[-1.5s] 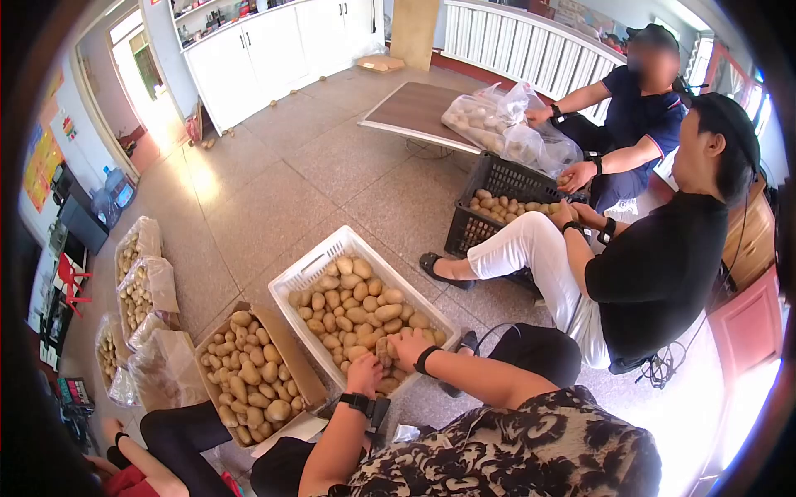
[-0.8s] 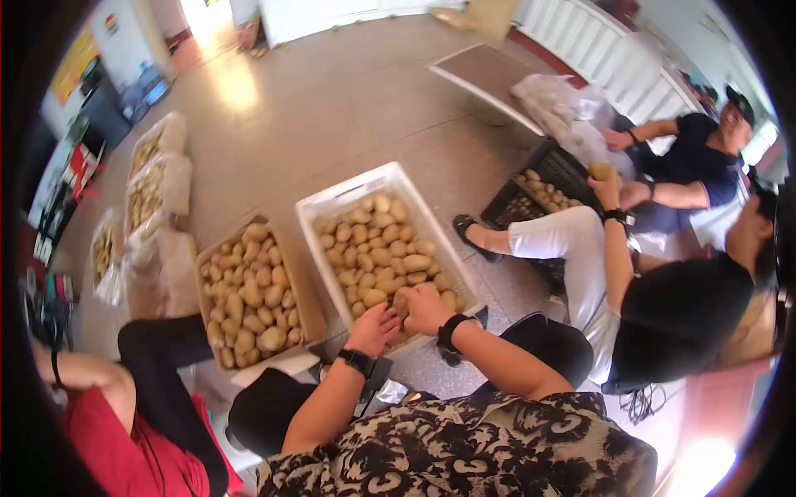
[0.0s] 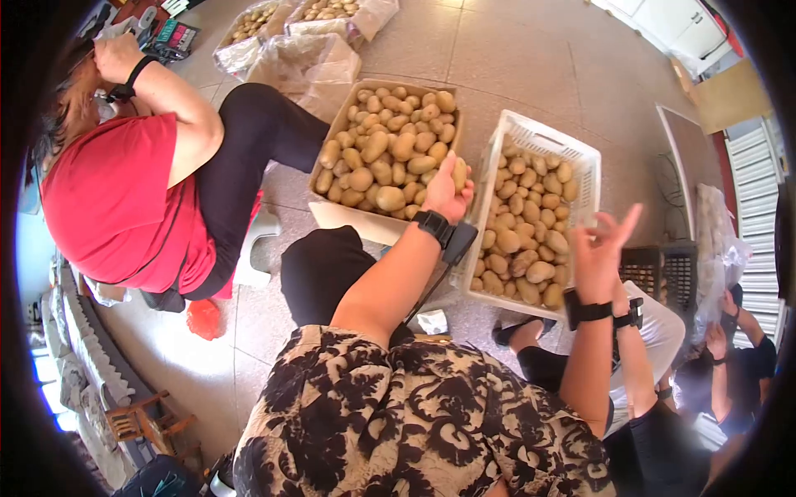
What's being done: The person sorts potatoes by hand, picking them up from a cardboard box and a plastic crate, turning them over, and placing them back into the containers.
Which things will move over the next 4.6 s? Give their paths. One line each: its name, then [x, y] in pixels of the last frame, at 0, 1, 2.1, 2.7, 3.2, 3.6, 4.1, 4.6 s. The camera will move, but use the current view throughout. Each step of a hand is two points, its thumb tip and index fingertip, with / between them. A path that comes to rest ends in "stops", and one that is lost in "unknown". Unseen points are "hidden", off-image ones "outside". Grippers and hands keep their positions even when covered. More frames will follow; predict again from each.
oval yellow-brown potato: [459, 174] [382, 154] hidden hidden hidden hidden hidden hidden
oval tan potato: hidden hidden hidden [532, 265] [533, 266] [508, 234] [453, 186] [411, 164]
left hand: [450, 155]/[462, 164] [374, 150]/[376, 153] [439, 157]/[447, 156] [501, 217]/[507, 225] [502, 218]/[509, 224] [510, 212]/[521, 223] [443, 165]/[458, 172] [395, 153]/[405, 151]
right hand: [583, 233]/[639, 209] [520, 285]/[531, 261] [519, 289]/[532, 263] [527, 279]/[543, 260] [530, 272]/[543, 255] [508, 247]/[520, 218] [525, 277]/[538, 255] [512, 287]/[530, 260]

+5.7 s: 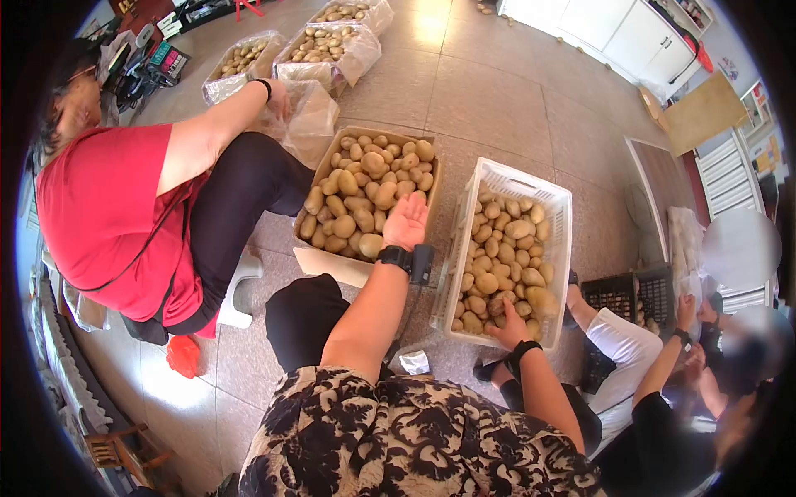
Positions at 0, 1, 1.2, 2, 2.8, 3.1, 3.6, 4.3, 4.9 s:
oval brown potato: [498, 304] [502, 303] [502, 303] [475, 270] [383, 202] [371, 188] hidden hidden hidden
left hand: [401, 199]/[405, 194] [469, 251]/[478, 252] [468, 252]/[477, 252] [478, 253]/[487, 256] [368, 197]/[375, 190] [365, 194]/[368, 187] [452, 225]/[459, 222] [471, 254]/[484, 259] [469, 254]/[482, 256]
right hand: [491, 329]/[508, 298] [497, 332]/[509, 296] [496, 331]/[509, 296] [493, 285]/[495, 269] [488, 319]/[495, 301] [488, 318]/[495, 302] [490, 318]/[496, 303] [503, 314]/[502, 295] [491, 318]/[506, 304]

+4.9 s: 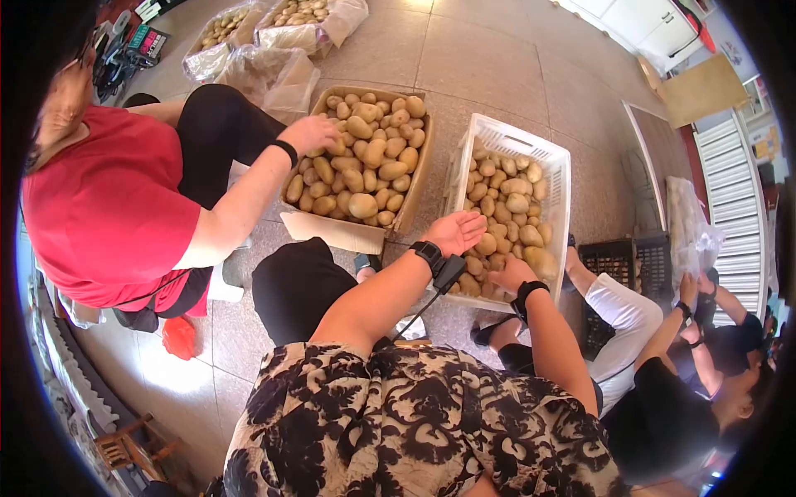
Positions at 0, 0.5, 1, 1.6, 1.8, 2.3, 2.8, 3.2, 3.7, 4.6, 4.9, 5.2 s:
oblong brown potato: [498, 262] [453, 213] [392, 178] [373, 150] [373, 150] hidden hidden hidden hidden hidden hidden hidden
large golden potato: hidden hidden [533, 257] [532, 256] [532, 257] [537, 258] [526, 263] [503, 238] [443, 199] [367, 177] [358, 174] [353, 170]
left hand: [465, 212]/[478, 214] [457, 188]/[464, 196] [382, 161]/[393, 164] [359, 159]/[366, 152] [397, 163]/[406, 158] [475, 217]/[483, 221] [471, 215]/[483, 222] [477, 215]/[486, 224] [431, 171]/[451, 182] [348, 167]/[360, 163] [346, 168]/[361, 166] [384, 169]/[393, 166]
right hand: [489, 280]/[505, 265] [496, 232]/[503, 223] [527, 268]/[543, 249] [526, 274]/[542, 248] [527, 274]/[543, 248] [542, 269]/[545, 251] [519, 278]/[537, 255] [497, 255]/[516, 226] [492, 262]/[503, 240] [488, 296]/[496, 277] stops

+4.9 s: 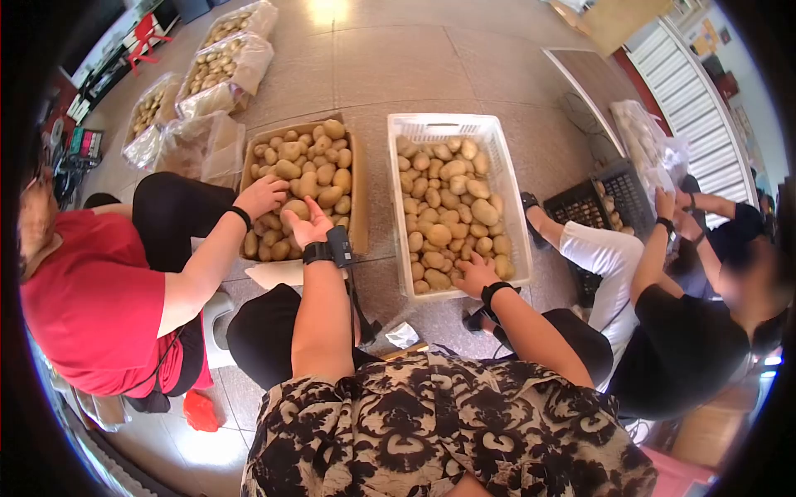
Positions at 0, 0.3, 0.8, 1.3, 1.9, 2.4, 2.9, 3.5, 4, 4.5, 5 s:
oval yellow potato: hidden hidden [486, 246] [502, 243] [413, 232] [345, 206] [319, 214] [320, 213] [292, 209] hidden hidden
left hand: [283, 211]/[297, 203] [317, 199]/[326, 193] [409, 216]/[423, 215] [405, 214]/[420, 214] [407, 211]/[423, 212] [342, 195]/[344, 198] [305, 206]/[320, 204] [314, 216]/[326, 213] [292, 216]/[302, 209] [349, 205]/[357, 202] [402, 216]/[417, 214]
right hand: [457, 283]/[459, 265] [458, 281]/[460, 266] [487, 258]/[491, 254] [492, 267]/[497, 258] [423, 238]/[425, 218] [449, 274]/[450, 257] [445, 281]/[449, 265] [446, 284]/[449, 269] [446, 285]/[449, 269] [445, 285]/[448, 269] [450, 261]/[453, 248]

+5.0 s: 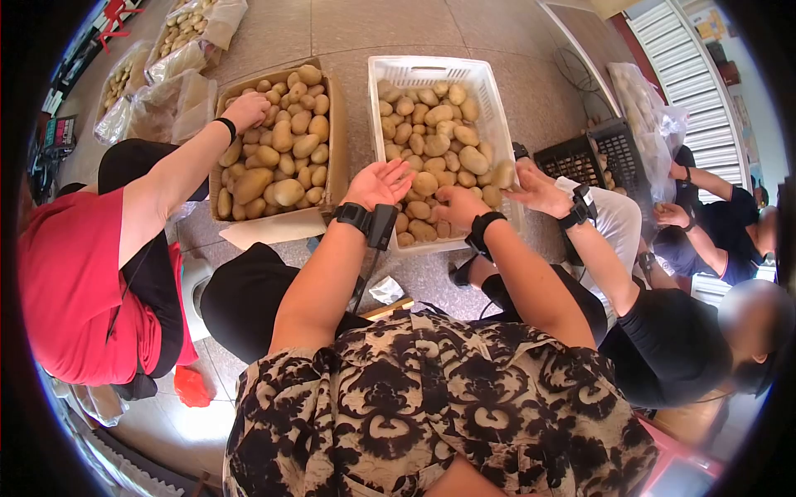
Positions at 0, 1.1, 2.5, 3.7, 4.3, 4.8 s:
small tan potato: hidden [435, 190] [283, 140] hidden hidden hidden
small yellow-brown potato: hidden hidden hidden hidden [464, 186] [403, 180]
left hand: [384, 163]/[400, 161] [385, 163]/[400, 163] [272, 138]/[273, 131] [402, 166]/[415, 167] stops
right hand: [436, 213]/[440, 198] [430, 200]/[433, 184] [440, 223]/[445, 207] [466, 202]/[474, 187] [469, 198]/[464, 189] [416, 186]/[412, 167]

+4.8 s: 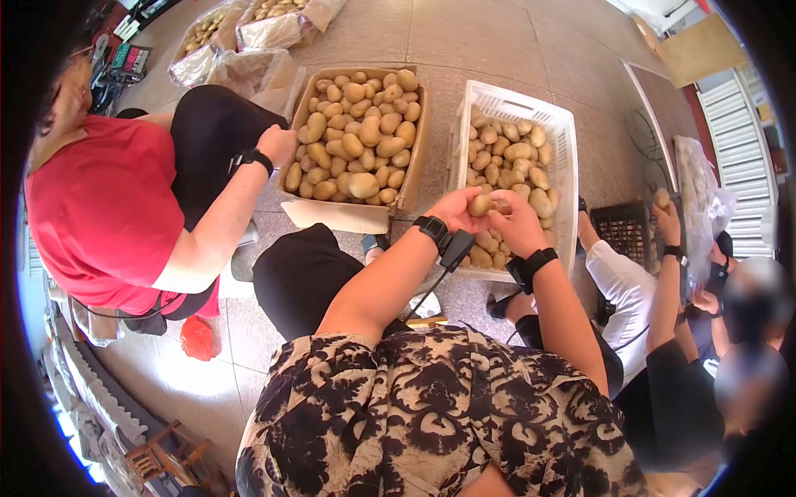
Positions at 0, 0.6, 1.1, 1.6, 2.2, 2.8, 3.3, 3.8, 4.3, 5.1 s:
small yellow-brown potato: [480, 205] [402, 161] [359, 163] hidden hidden hidden hidden hidden hidden hidden
rounded tan potato: hidden hidden hidden hidden hidden [499, 227] [503, 203] [437, 172] [376, 142] hidden
left hand: [477, 189]/[491, 198] [396, 146]/[401, 150] [339, 159]/[364, 156] [351, 159]/[371, 151] [454, 179]/[470, 181] [455, 179]/[475, 182] [459, 177]/[477, 180] [432, 150]/[440, 155] [363, 131]/[368, 132] [445, 155]/[452, 152]
right hand: [493, 214]/[493, 196] [493, 262]/[498, 250] [493, 258]/[499, 246] [493, 257]/[499, 245] [509, 235]/[516, 225] [499, 239]/[508, 217] [499, 208]/[508, 196] [498, 236]/[504, 224] [499, 250]/[505, 239] [499, 245]/[503, 237]

